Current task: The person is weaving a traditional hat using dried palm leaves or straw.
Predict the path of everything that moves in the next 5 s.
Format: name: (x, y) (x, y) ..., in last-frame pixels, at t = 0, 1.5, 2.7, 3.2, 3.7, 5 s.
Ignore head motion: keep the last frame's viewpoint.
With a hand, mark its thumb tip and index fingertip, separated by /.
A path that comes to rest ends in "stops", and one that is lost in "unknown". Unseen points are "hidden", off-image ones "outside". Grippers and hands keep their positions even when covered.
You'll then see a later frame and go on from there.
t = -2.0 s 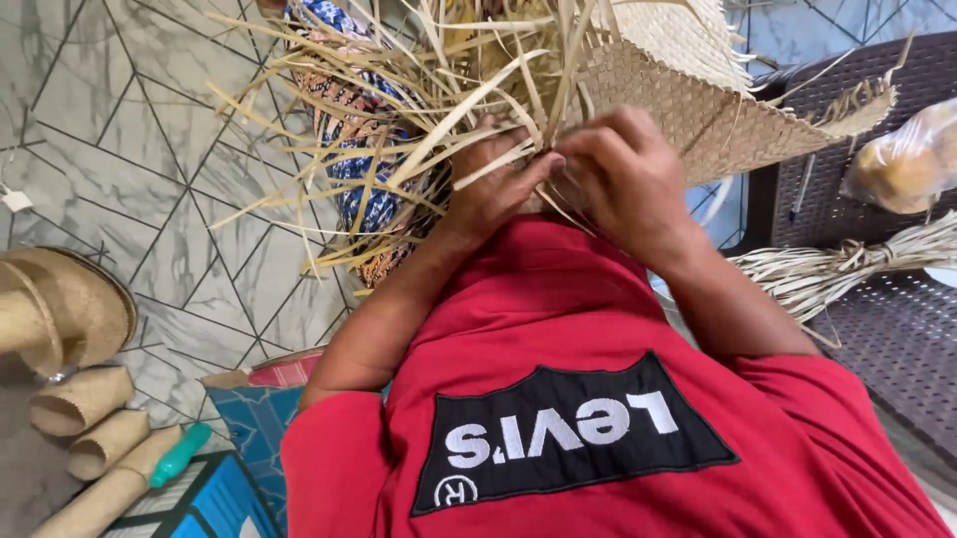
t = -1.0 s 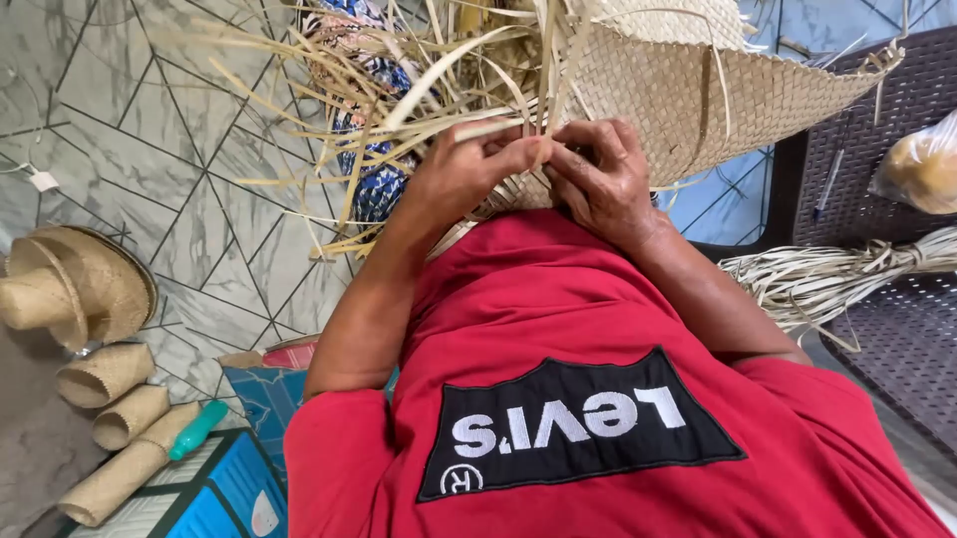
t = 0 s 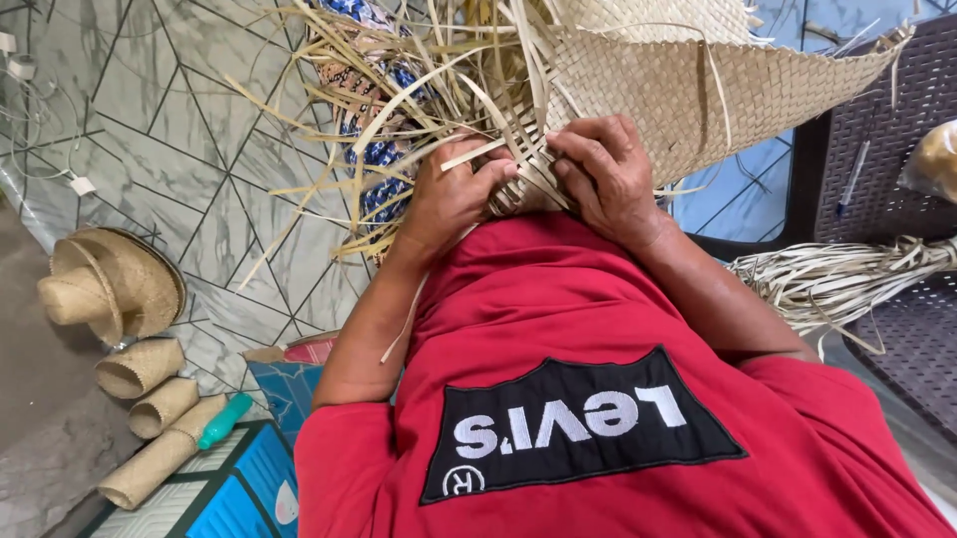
partly woven straw hat with loose strips: (613, 87) (607, 85) (667, 83) (681, 80) (660, 54) (647, 75)
left hand: (521, 171)/(517, 165) (522, 160)/(518, 166) (579, 167)/(572, 157) (560, 156)/(557, 142) (549, 144)/(539, 135) (536, 140)/(532, 143)
right hand: (556, 159)/(547, 135) (532, 196)/(536, 197) (602, 178)/(609, 169) (590, 184)/(587, 186) (592, 115)/(598, 101) (543, 194)/(555, 186)

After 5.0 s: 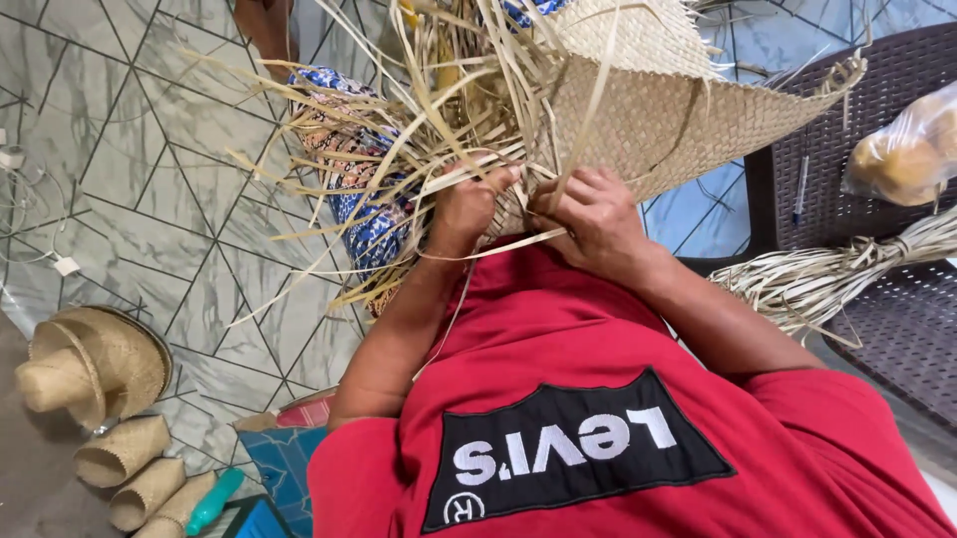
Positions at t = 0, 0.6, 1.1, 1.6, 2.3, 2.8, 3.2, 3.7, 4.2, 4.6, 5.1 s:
partly woven straw hat with loose strips: (606, 108) (605, 94) (599, 107) (599, 110) (589, 112) (600, 112) (585, 119) (595, 106) (588, 105) (598, 112) (601, 105)
left hand: (512, 173)/(509, 176) (527, 165)/(516, 184) (536, 178)/(518, 160) (537, 154)/(522, 160) (533, 157)/(515, 160) (546, 173)/(530, 173) (542, 165)/(524, 163) (537, 191)/(526, 166) (542, 175)/(532, 166) (535, 170)/(526, 170) (535, 167)/(524, 158)
right hand: (524, 220)/(535, 211) (556, 153)/(566, 151) (574, 196)/(580, 190) (616, 221)/(634, 208) (712, 207)/(666, 202) (723, 70)/(733, 54) (681, 110)/(687, 105) (557, 184)/(560, 169) (547, 143)/(559, 143) (554, 158)/(554, 150) (549, 172)/(549, 170)

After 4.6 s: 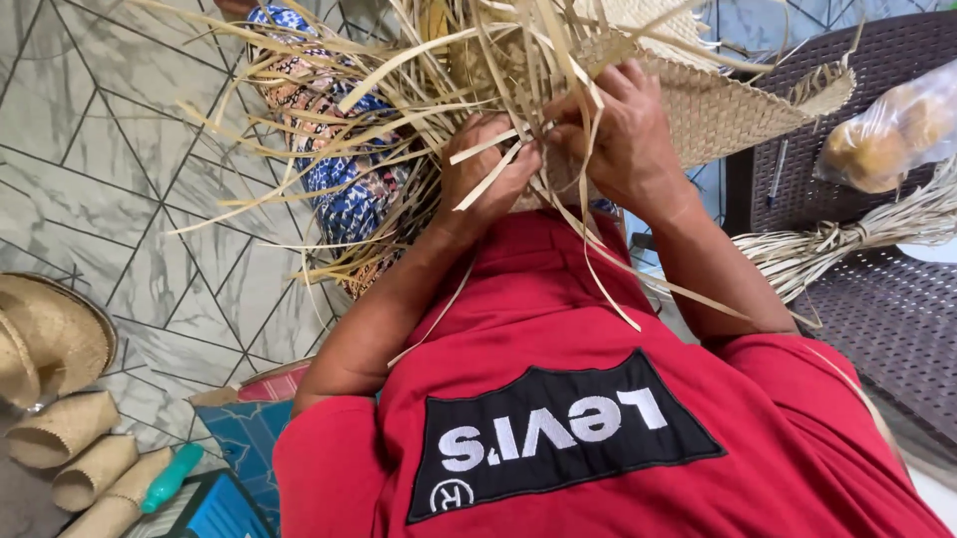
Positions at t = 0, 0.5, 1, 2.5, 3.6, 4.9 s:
left hand: (533, 142)/(523, 142) (531, 140)/(517, 130) (542, 128)/(521, 145) (544, 122)/(522, 113) (531, 122)/(527, 122) (510, 166)/(512, 161)
right hand: (555, 131)/(556, 122) (549, 146)/(550, 143) (527, 194)/(526, 170) (783, 393)/(719, 386) (536, 129)/(538, 125) (515, 148)/(521, 137)

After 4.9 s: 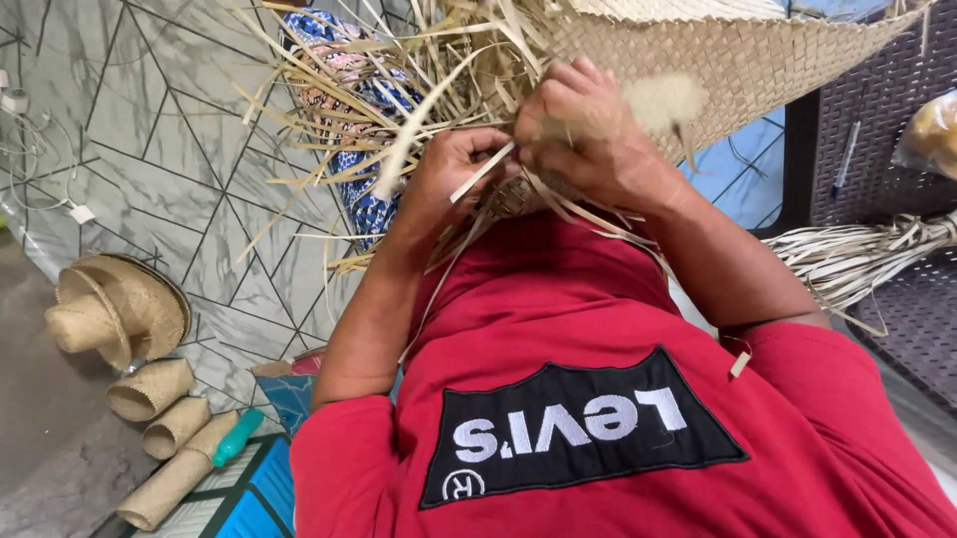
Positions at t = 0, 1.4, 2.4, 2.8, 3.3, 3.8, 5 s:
left hand: (519, 169)/(523, 163) (542, 152)/(541, 143) (535, 145)/(536, 124) (535, 147)/(536, 143) (538, 142)/(537, 134) (550, 142)/(549, 130) (561, 131)/(537, 150)
right hand: (521, 152)/(526, 140) (546, 165)/(573, 166) (542, 124)/(565, 117) (539, 137)/(551, 108) (562, 98)/(571, 100) (538, 119)/(558, 101) (571, 143)/(572, 139)

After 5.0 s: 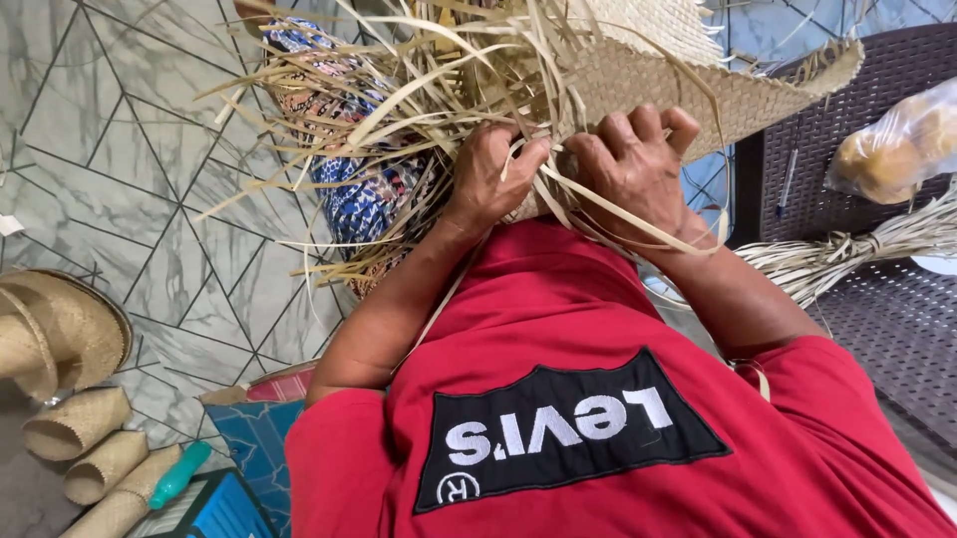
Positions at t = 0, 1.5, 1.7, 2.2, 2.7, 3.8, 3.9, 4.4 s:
left hand: (552, 141)/(527, 159) (554, 150)/(556, 136) (557, 144)/(552, 130) (545, 150)/(551, 143) (555, 129)/(537, 142) (559, 125)/(539, 113) (557, 126)/(536, 114) (558, 140)/(530, 120)
right hand: (567, 148)/(568, 145) (556, 134)/(567, 121) (565, 137)/(569, 124) (558, 167)/(570, 159) (555, 225)/(545, 200) (931, 78)/(955, 59) (739, 134)/(719, 136) (560, 112)/(559, 104)

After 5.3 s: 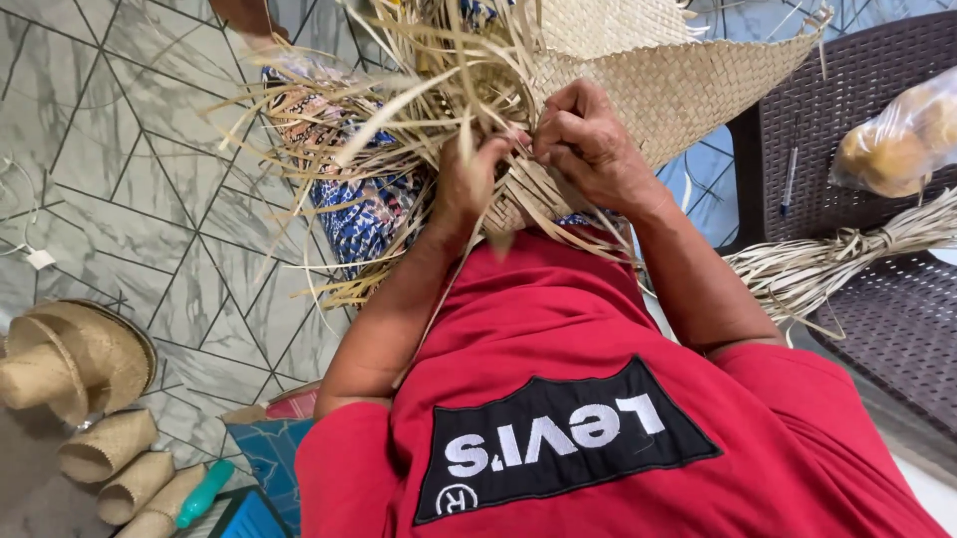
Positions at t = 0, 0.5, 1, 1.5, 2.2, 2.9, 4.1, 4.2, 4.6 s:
partly woven straw hat with loose strips: (583, 93) (572, 101) (586, 93) (586, 100) (579, 100) (570, 97) (548, 90) (531, 90) (546, 93)
left hand: (510, 142)/(523, 141) (448, 213)/(434, 186) (515, 182)/(508, 188) (499, 185)/(503, 180) (483, 166)/(496, 158) (500, 153)/(499, 156) (517, 149)/(505, 147) (513, 149)/(502, 147) (510, 157)/(509, 157)
right hand: (554, 152)/(542, 157) (537, 147)/(532, 141) (538, 151)/(534, 142) (531, 165)/(516, 163) (506, 182)/(516, 175) (540, 163)/(537, 161) (537, 137)/(533, 154) (546, 163)/(534, 165) (519, 117)/(541, 122)

